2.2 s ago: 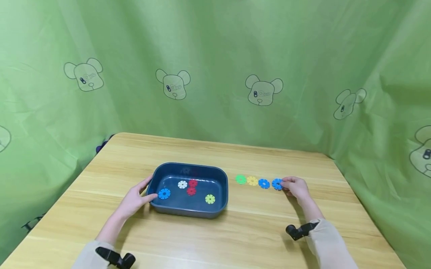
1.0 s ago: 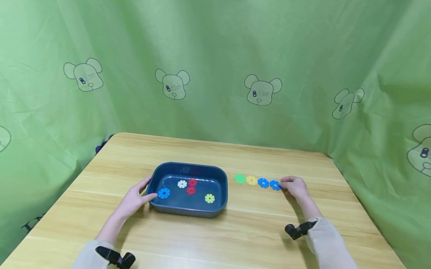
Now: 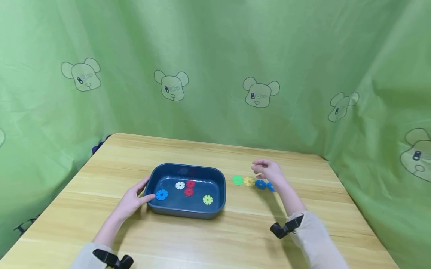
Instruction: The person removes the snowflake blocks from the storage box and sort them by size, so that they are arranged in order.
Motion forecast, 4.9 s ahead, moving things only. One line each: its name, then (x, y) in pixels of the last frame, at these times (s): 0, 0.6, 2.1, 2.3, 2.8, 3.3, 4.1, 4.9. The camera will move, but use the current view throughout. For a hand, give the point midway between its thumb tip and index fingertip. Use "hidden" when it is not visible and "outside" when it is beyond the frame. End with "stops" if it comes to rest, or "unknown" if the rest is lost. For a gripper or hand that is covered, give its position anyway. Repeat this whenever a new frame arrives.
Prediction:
blue snowflake block: (162, 195) (162, 195) (162, 195) (160, 194) (161, 194) (163, 194) (176, 188) (209, 170)
right hand: (263, 165) (226, 161) (174, 187) (174, 189) (174, 193) (176, 193) (189, 184) (222, 166)

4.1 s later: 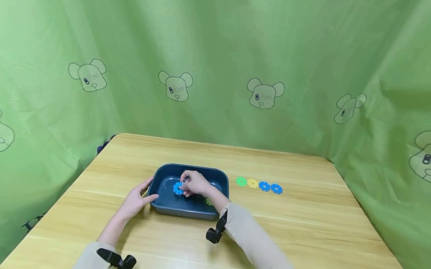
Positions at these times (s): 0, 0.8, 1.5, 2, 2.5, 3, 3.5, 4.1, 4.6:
blue snowflake block: (179, 188) (212, 171) (254, 169) (279, 179) (289, 187) (289, 190) stops
right hand: (192, 185) (226, 168) (267, 168) (292, 177) (301, 185) (302, 188) (302, 188) (299, 179) (280, 167)

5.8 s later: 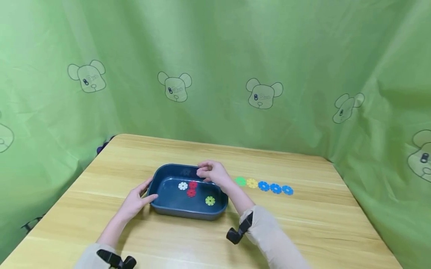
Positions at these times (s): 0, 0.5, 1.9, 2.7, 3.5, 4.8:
white snowflake block: (183, 186) (183, 186) (182, 186) (185, 184) (215, 172) (290, 190)
right hand: (208, 169) (194, 174) (193, 185) (196, 182) (227, 171) (299, 187)

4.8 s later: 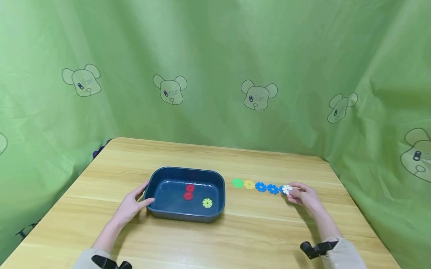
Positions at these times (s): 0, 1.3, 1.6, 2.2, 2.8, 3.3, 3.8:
right hand: (296, 187) (307, 189) (307, 190) (310, 186) (287, 169) (254, 167) (224, 169)

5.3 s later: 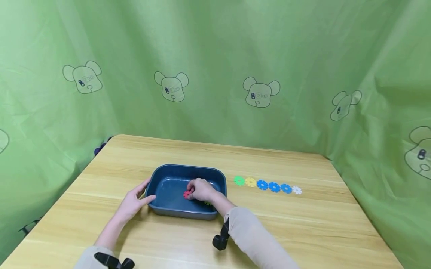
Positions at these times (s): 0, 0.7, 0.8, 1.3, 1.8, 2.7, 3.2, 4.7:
red snowflake block: (188, 194) (189, 190) (191, 188) (205, 173) (226, 172) (278, 178) (299, 182) (308, 192)
right hand: (198, 193) (202, 186) (203, 184) (217, 170) (239, 169) (289, 175) (311, 179) (321, 191)

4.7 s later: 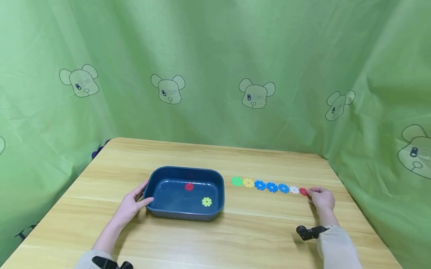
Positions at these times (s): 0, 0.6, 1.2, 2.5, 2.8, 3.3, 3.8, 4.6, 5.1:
lime green snowflake block: (207, 202) (207, 202) (207, 202) (207, 202) (207, 202) (207, 204) (199, 204) (195, 204) (192, 204)
right hand: (318, 191) (313, 184) (280, 168) (209, 186) (210, 193) (213, 198) (208, 200) (206, 203) (202, 201)

